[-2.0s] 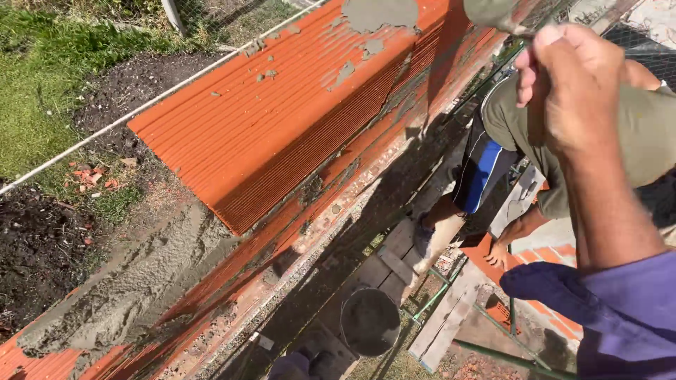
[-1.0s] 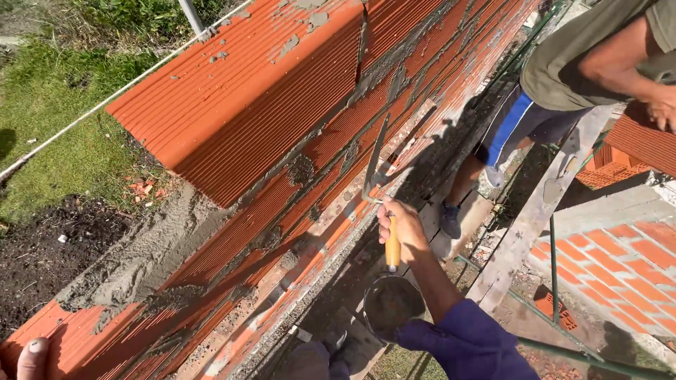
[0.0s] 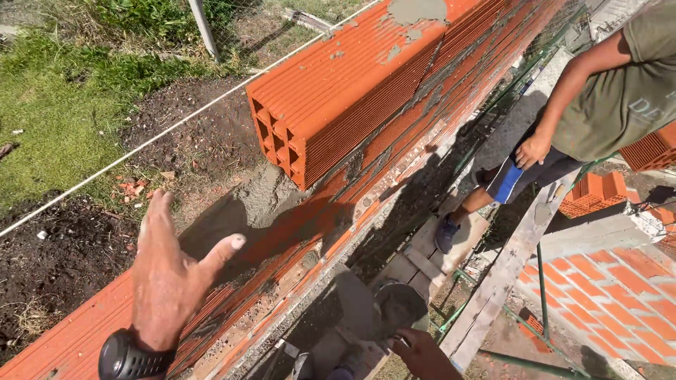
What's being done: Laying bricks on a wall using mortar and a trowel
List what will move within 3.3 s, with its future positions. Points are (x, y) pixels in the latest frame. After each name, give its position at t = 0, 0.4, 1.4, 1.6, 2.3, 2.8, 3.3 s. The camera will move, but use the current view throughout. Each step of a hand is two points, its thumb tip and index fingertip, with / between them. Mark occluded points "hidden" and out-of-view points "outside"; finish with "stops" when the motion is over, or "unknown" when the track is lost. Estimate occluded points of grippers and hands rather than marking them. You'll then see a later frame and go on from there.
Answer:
steel trowel with yellow handle: (364, 317) (427, 304) (331, 91) (339, 80) (433, 199) (483, 121) (457, 98)
left hand: (236, 241)/(162, 195) (324, 188)/(246, 125) (311, 182)/(253, 126) (309, 181)/(250, 126) (320, 180)/(251, 117) (321, 168)/(274, 129) (312, 173)/(264, 138)
right hand: (390, 339)/(390, 343) (449, 334)/(445, 340) (381, 142)/(377, 155) (379, 135)/(371, 147) (434, 230)/(416, 249) (468, 133)/(453, 134) (443, 102)/(434, 111)

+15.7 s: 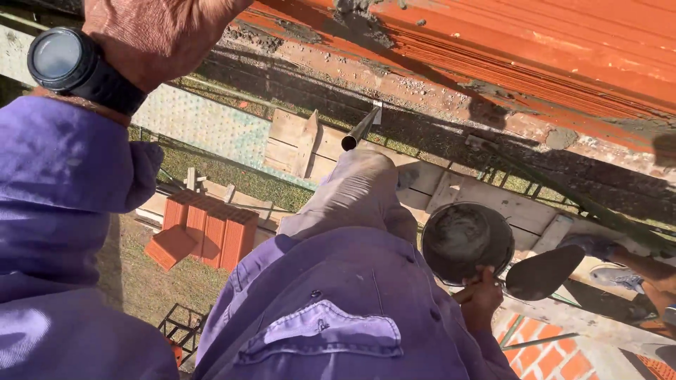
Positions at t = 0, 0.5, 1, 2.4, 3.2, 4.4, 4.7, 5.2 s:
steel trowel with yellow handle: (533, 278) (516, 266) (433, 269) (363, 181) (601, 218) (326, 175) (345, 180) (331, 188)
black mortar bucket: (466, 244) (439, 232) (358, 196) (334, 172) (332, 164) (341, 158) (333, 169) (332, 176)
right hand: (488, 265)/(476, 267) (463, 260)/(466, 254) (368, 248)/(376, 232) (363, 208)/(372, 214) (578, 275)/(542, 285) (311, 199)/(316, 208) (343, 204)/(352, 201) (335, 218)/(338, 221)

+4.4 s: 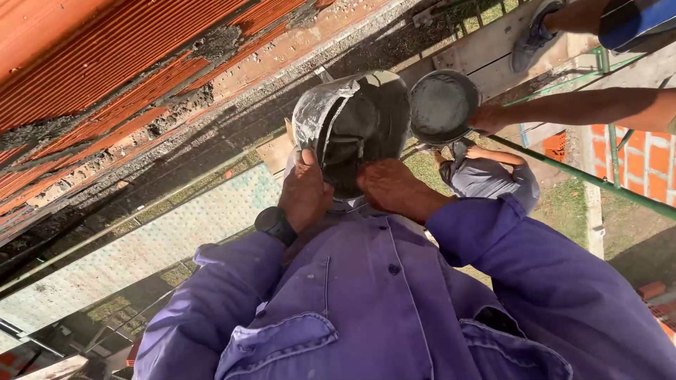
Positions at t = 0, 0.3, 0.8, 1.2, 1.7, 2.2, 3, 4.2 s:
steel trowel with yellow handle: (354, 158) (372, 147) (365, 166) (341, 174) (375, 145) outside hidden (284, 197)
black mortar bucket: (352, 132) (355, 147) (361, 153) (347, 138) (317, 131) (298, 146) (292, 139) (274, 158)
left hand: (321, 186)/(307, 153) (318, 192)/(304, 158) (314, 194)/(302, 154) (305, 187)/(294, 150) (291, 172)/(280, 156) (282, 198)/(267, 195) (257, 185)/(245, 170) (242, 225)/(223, 183)
right hand: (362, 189)/(373, 192) (391, 166)/(395, 156) (394, 185)/(398, 185) (362, 204)/(372, 213) (450, 185)/(465, 204) unknown

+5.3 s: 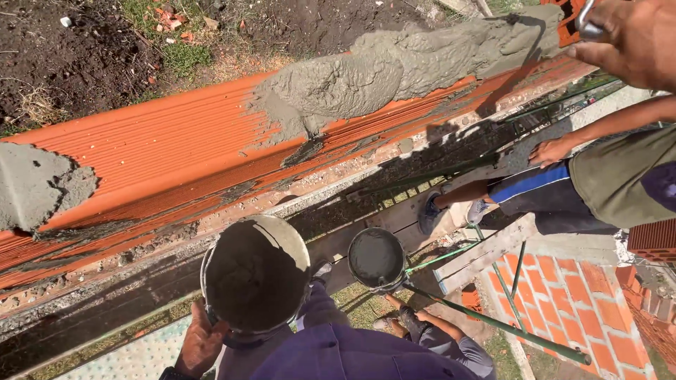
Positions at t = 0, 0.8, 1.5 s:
steel trowel with yellow handle: (539, 37) (243, 105) (520, 137)
left hand: (225, 322)/(210, 297) (222, 306)/(211, 293) (221, 302)/(208, 274)
right hand: (570, 52)/(594, 36) (313, 176)/(329, 161) (474, 190)/(459, 196)

